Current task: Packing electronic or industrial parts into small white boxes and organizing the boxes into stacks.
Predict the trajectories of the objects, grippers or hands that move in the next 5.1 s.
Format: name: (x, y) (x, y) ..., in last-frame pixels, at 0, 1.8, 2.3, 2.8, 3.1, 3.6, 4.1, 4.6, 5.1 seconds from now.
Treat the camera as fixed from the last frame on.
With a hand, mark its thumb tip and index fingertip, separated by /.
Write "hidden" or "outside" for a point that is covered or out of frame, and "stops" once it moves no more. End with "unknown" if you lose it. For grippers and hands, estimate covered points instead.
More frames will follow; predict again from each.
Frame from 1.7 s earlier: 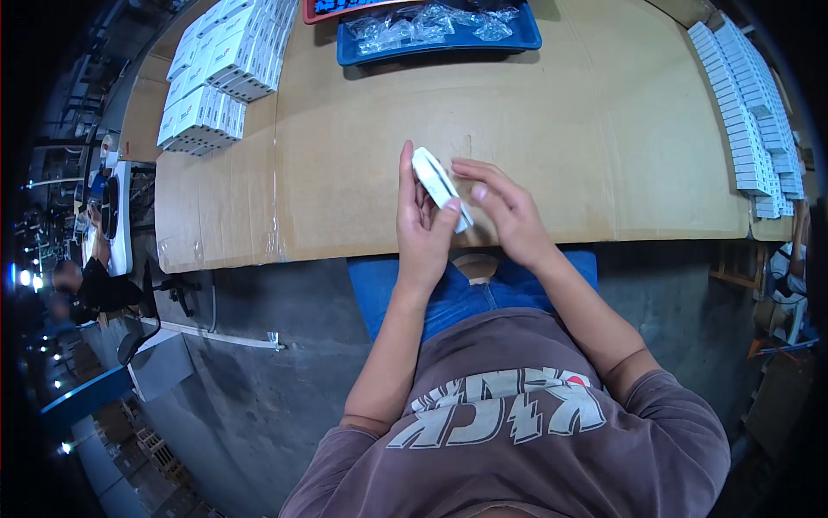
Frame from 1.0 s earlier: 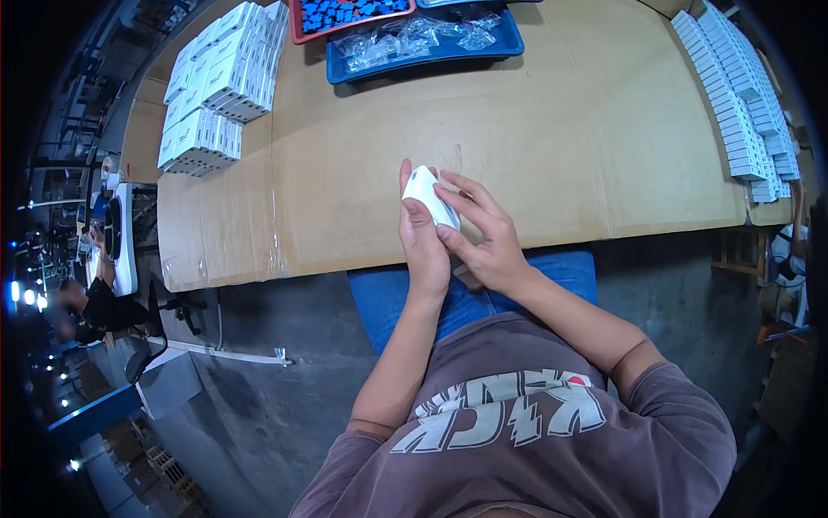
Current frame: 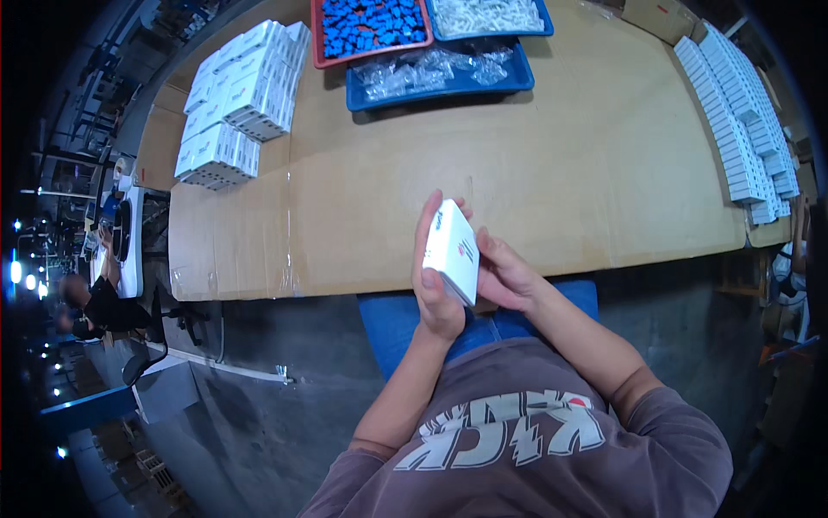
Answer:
small white printed cardboard box: (452, 250) (447, 230) (471, 252) (473, 252) (473, 224) (441, 228) (439, 230) (439, 237) (459, 239)
left hand: (421, 272)/(436, 196) (474, 266)/(427, 203) (438, 233)/(479, 215) (443, 233)/(480, 221) (492, 253)/(479, 220) (427, 224)/(450, 215) (428, 224)/(455, 224) (427, 231)/(451, 228) (482, 278)/(420, 193)
right hand: (484, 227)/(451, 238) (468, 241)/(456, 214) (471, 288)/(452, 219) (475, 288)/(464, 225) (505, 226)/(474, 193) (467, 256)/(455, 218) (464, 253)/(454, 221) (464, 256)/(456, 227) (467, 231)/(450, 224)

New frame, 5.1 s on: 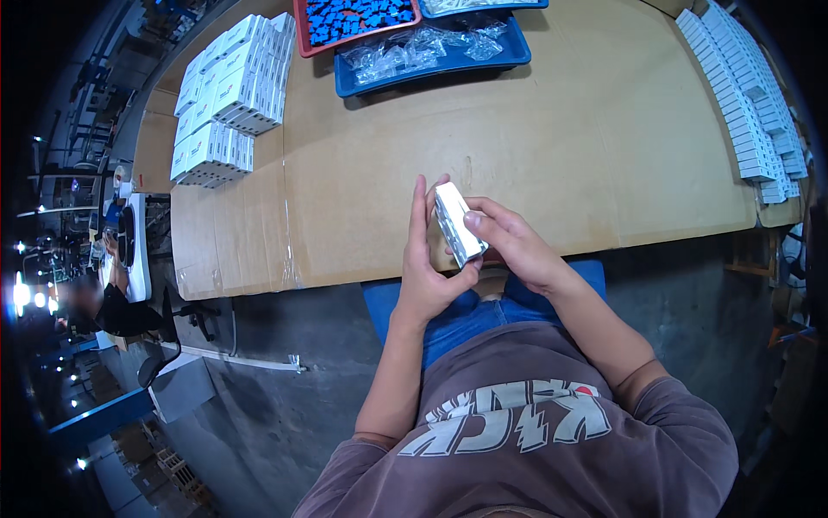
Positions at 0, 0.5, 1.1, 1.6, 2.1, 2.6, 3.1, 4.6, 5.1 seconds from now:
small white printed cardboard box: (459, 224) (440, 220) (439, 228) (446, 233) (454, 228) (440, 238) (442, 258) (475, 229) (434, 217)
left hand: (485, 264)/(416, 178) (412, 224)/(424, 184) (415, 237)/(421, 182) (419, 261)/(430, 179) (463, 259)/(430, 187) (453, 273)/(423, 204) (426, 283)/(425, 216) (447, 224)/(479, 209) (415, 217)/(432, 193)
right hand: (467, 216)/(450, 207) (443, 255)/(449, 204) (450, 260)/(451, 211) (477, 210)/(450, 232) (475, 210)/(455, 214) (445, 249)/(440, 213) (452, 259)/(442, 223) (471, 280)/(470, 200) (474, 238)/(452, 201)

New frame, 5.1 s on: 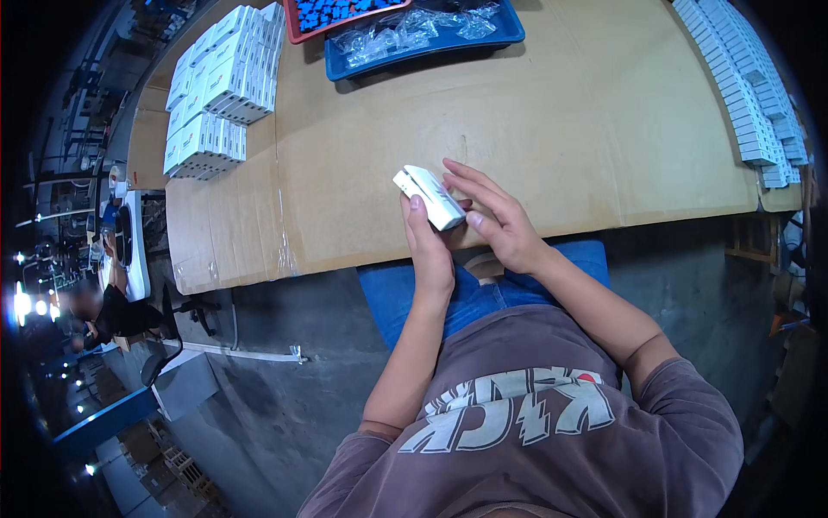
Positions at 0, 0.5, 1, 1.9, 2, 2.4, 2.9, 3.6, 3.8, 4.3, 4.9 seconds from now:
left hand: (409, 196)/(427, 173) (431, 195)/(456, 187) (426, 199)/(452, 189) (407, 189)/(414, 159) (406, 191)/(413, 160) (403, 208)/(416, 162) (386, 215)/(410, 155) (452, 230)/(417, 162) (458, 226)/(414, 167) (433, 221)/(420, 171) (458, 229)/(406, 160)
right hand: (470, 215)/(447, 179) (462, 216)/(452, 184) (462, 213)/(450, 186) (446, 226)/(441, 182) (444, 228)/(438, 183) (448, 234)/(445, 189) (464, 194)/(447, 187) (463, 186)/(445, 188) (448, 207)/(440, 189) (441, 215)/(434, 190) (466, 196)/(442, 178)

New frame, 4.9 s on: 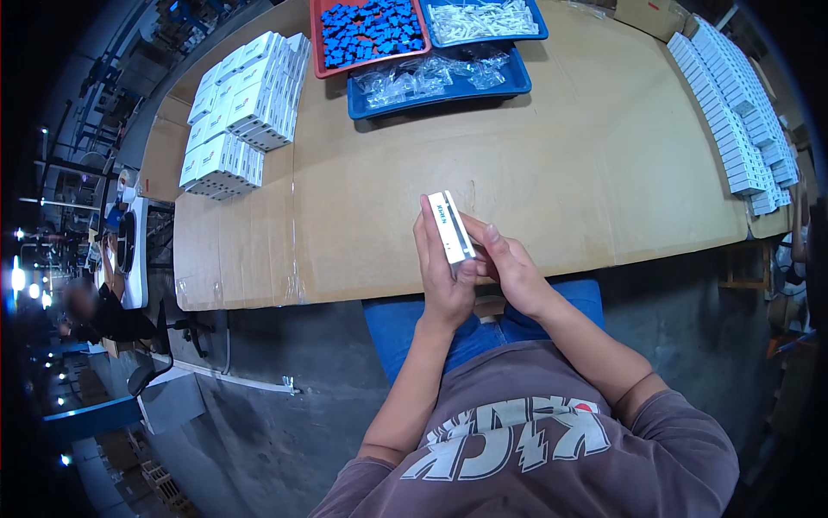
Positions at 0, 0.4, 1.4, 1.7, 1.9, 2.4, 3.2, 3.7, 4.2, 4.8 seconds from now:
small white printed cardboard box: (450, 229) (458, 245) (464, 248) (471, 223) (476, 221) (431, 225) (428, 228) (435, 230) (432, 229) (460, 225)
left hand: (470, 265)/(422, 200) (417, 233)/(445, 207) (425, 230)/(465, 218) (436, 229)/(465, 215) (489, 238)/(434, 193) (422, 226)/(435, 211) (423, 231)/(442, 218) (434, 233)/(443, 217) (429, 232)/(441, 213) (472, 253)/(430, 187)
right hand: (476, 236)/(453, 220) (470, 283)/(464, 206) (464, 282)/(456, 219) (499, 240)/(466, 196) (517, 204)/(472, 187) (462, 256)/(449, 222) (456, 250)/(449, 220) (466, 248)/(457, 220) (466, 246)/(451, 217) (475, 229)/(460, 210)

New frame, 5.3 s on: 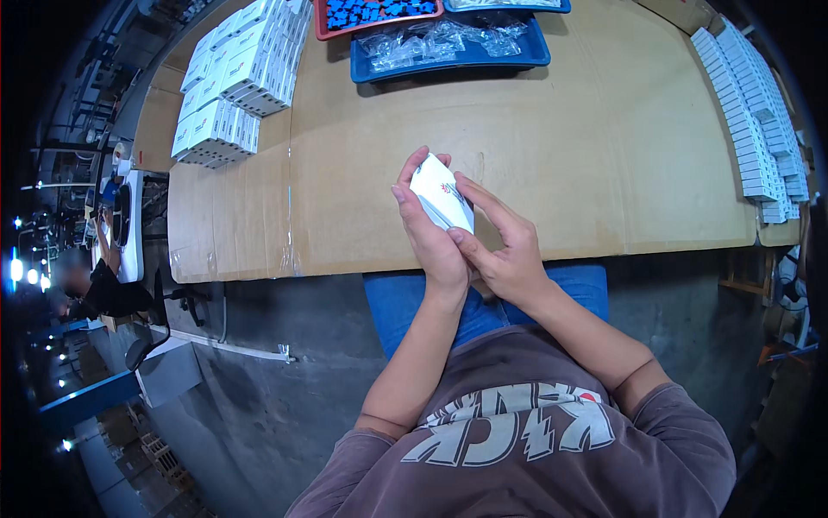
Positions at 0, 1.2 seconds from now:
left hand: (387, 190)/(425, 153) (472, 231)/(445, 169)
right hand: (454, 236)/(460, 187) (465, 212)/(458, 187)

